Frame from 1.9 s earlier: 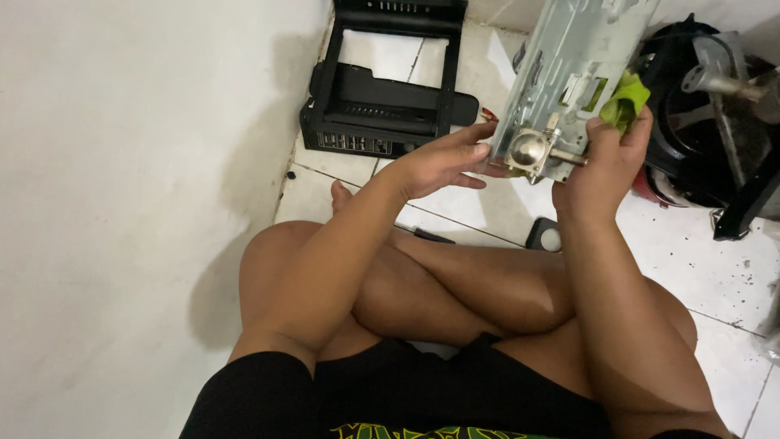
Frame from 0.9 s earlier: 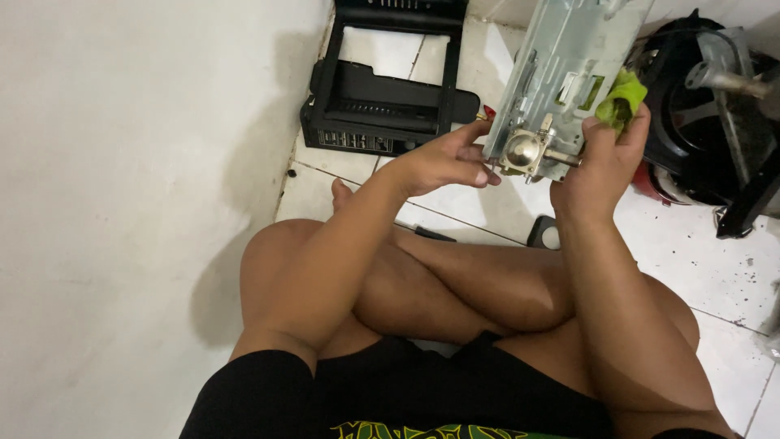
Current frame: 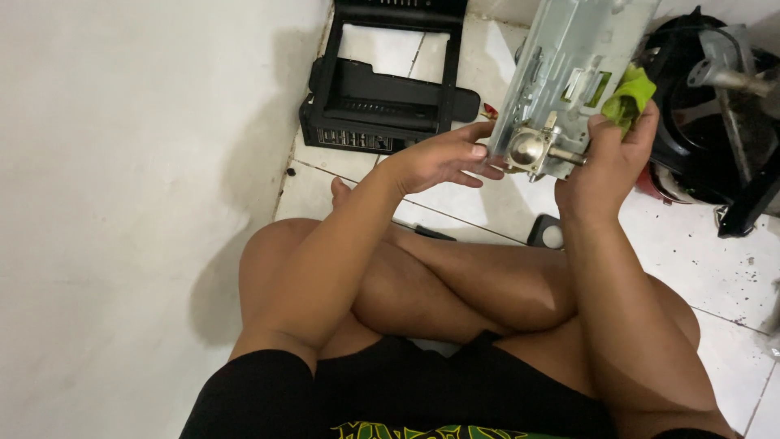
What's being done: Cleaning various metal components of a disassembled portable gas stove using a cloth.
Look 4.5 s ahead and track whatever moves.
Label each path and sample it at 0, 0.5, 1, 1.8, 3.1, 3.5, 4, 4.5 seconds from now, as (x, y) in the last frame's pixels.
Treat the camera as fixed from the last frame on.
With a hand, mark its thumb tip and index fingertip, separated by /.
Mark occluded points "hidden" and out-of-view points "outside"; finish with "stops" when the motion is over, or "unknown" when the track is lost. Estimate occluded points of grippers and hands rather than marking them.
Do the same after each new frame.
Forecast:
left hand: (478, 152)/(500, 128) (483, 172)/(501, 128) (482, 181)/(507, 131) (481, 183)/(508, 128) (487, 141)/(503, 135) stops

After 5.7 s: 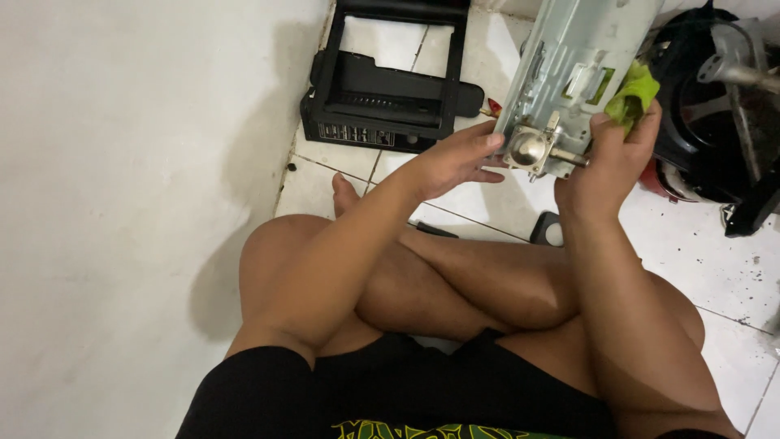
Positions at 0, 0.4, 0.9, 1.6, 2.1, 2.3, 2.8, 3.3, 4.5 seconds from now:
silver metal stove bracket with gas valve: (573, 68) (548, 63) (558, 66) (539, 99) (552, 108) (538, 98) (551, 96) (541, 53) (548, 61)
green cleaning cloth: (634, 95) (608, 98) (627, 75) (595, 75) (613, 74) (581, 87) (642, 61) (519, 92) (527, 107)
left hand: (495, 140)/(518, 127) (496, 160)/(493, 106) (464, 133)/(455, 67) (475, 156)/(478, 83) (474, 163)/(486, 99) (476, 156)/(480, 88) (471, 156)/(477, 85) (468, 138)/(446, 67) (475, 142)/(462, 69)
right hand: (603, 127)/(627, 83) (636, 105)/(653, 66) (601, 114)/(611, 85) (572, 124)/(572, 88) (604, 108)/(614, 71) (554, 128)/(555, 92) (631, 98)/(649, 61) (521, 138)/(508, 108) (525, 146)/(514, 123)

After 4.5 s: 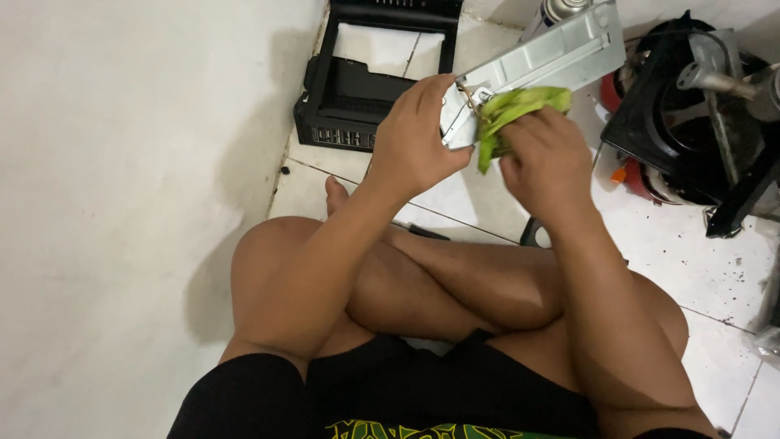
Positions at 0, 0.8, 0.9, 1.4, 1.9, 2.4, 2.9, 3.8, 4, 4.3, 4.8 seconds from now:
silver metal stove bracket with gas valve: (533, 71) (522, 71) (522, 72) (526, 93) (527, 90) (508, 82) (512, 49) (555, 151) (580, 165) (536, 209) (591, 167)
green cleaning cloth: (514, 113) (564, 81) (584, 74) (588, 124) (582, 124) (579, 132) (504, 134) (608, 173) (766, 99) (638, 117) (575, 220)
left hand: (465, 148)/(452, 77) (457, 144)/(442, 77) (457, 144)/(443, 77) (457, 156)/(445, 82) (477, 150)/(445, 42) (501, 148)/(484, 65) (499, 126)/(473, 41) (512, 216)/(476, 121) (510, 222)/(446, 119) (520, 251)/(476, 149) (539, 253)/(537, 207)
right hand: (513, 151)/(502, 129) (565, 120)/(561, 90) (578, 112)/(581, 75) (630, 95)/(638, 79) (616, 102)/(624, 88) (549, 148)/(575, 136) (495, 176)/(498, 143) (630, 183)/(638, 151) (734, 126)/(770, 80) (575, 181)/(579, 134) (556, 218)/(580, 190)

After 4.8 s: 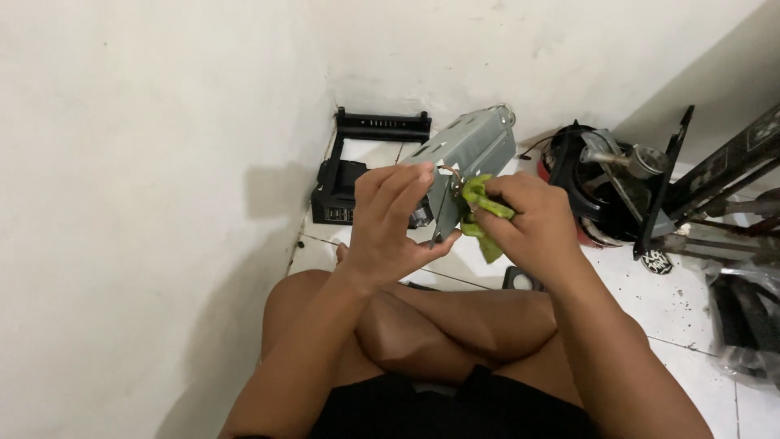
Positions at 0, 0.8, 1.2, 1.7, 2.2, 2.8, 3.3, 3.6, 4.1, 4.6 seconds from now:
silver metal stove bracket with gas valve: (463, 159) (470, 121) (469, 147) (470, 153) (467, 156) (464, 155) (461, 157) (447, 159) (444, 165) (443, 165)
green cleaning cloth: (483, 210) (570, 164) (488, 206) (471, 204) (469, 209) (466, 208) (462, 209) (468, 216) (465, 173) (478, 182)
left hand: (460, 224)/(434, 168) (395, 157)/(365, 122) (387, 162)/(390, 163) (395, 167)/(396, 164) (407, 172)/(396, 170) (407, 170)/(396, 166) (405, 175)/(396, 166) (403, 176)/(386, 163) (415, 183)/(392, 165) (409, 179)/(387, 166)
right hand: (472, 211)/(480, 191) (638, 141)/(636, 128) (511, 178)/(508, 175) (487, 174)/(487, 173) (486, 179)/(488, 178) (481, 178)/(484, 176) (476, 179)/(480, 177) (472, 193)/(472, 192) (451, 190)/(463, 167) (486, 199)/(486, 166)

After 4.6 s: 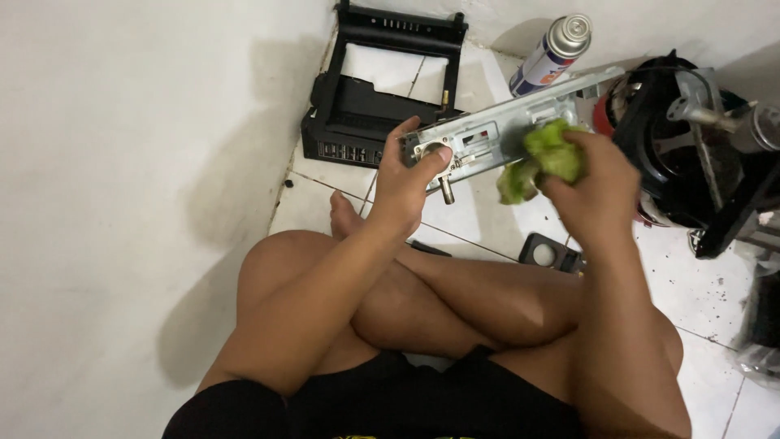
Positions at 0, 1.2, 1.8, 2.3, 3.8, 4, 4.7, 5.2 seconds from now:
green cleaning cloth: (546, 156) (563, 138) (533, 151) (469, 176) (563, 142) (603, 133) (505, 163) (488, 175)
left hand: (455, 150)/(422, 117) (458, 159)/(427, 121) (456, 160)/(417, 114) (450, 149)/(408, 105) (446, 157)/(407, 106) (445, 157)/(408, 109) (464, 171)/(428, 118) (464, 174)/(426, 117)
right hand: (551, 182)/(565, 136) (563, 157)/(583, 128) (540, 176)/(551, 139) (477, 195)/(471, 164) (575, 167)/(588, 133) (603, 167)/(622, 126) (519, 174)/(519, 143) (497, 174)/(491, 154)

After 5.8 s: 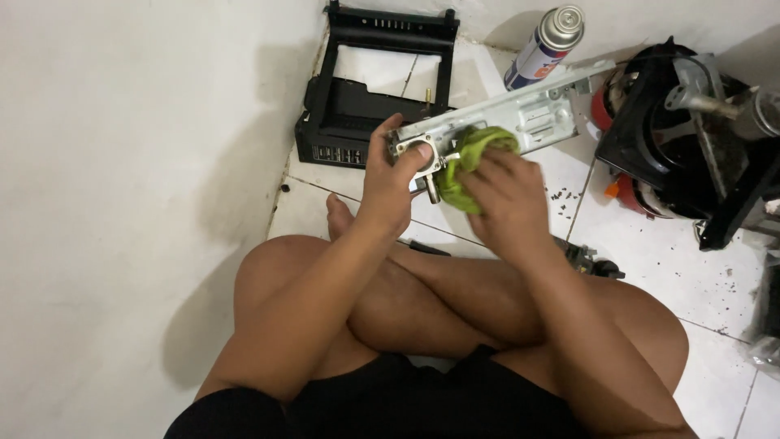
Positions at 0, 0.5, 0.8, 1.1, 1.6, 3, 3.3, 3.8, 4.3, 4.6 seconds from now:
silver metal stove bracket with gas valve: (495, 119) (488, 125) (494, 118) (505, 128) (509, 136) (492, 129) (500, 130) (500, 132) (496, 133) (481, 132)
green cleaning cloth: (469, 162) (451, 163) (495, 147) (580, 133) (477, 167) (525, 178) (485, 190) (484, 189) (489, 186) (574, 148)
left hand: (431, 144)/(401, 112) (432, 143)/(399, 113) (431, 144)/(399, 111) (426, 150)/(400, 113) (457, 168)/(417, 114) (434, 146)/(397, 108) (446, 162)/(402, 104) (445, 165)/(402, 106) (446, 165)/(402, 112) (437, 164)/(397, 110)
right hand: (466, 187)/(458, 173) (443, 195)/(434, 186) (505, 171)/(495, 153) (573, 161)/(576, 137) (490, 170)/(481, 152) (531, 165)/(532, 140) (483, 192)/(495, 142) (481, 193)/(494, 144) (479, 192)/(484, 151) (625, 139)/(643, 113)

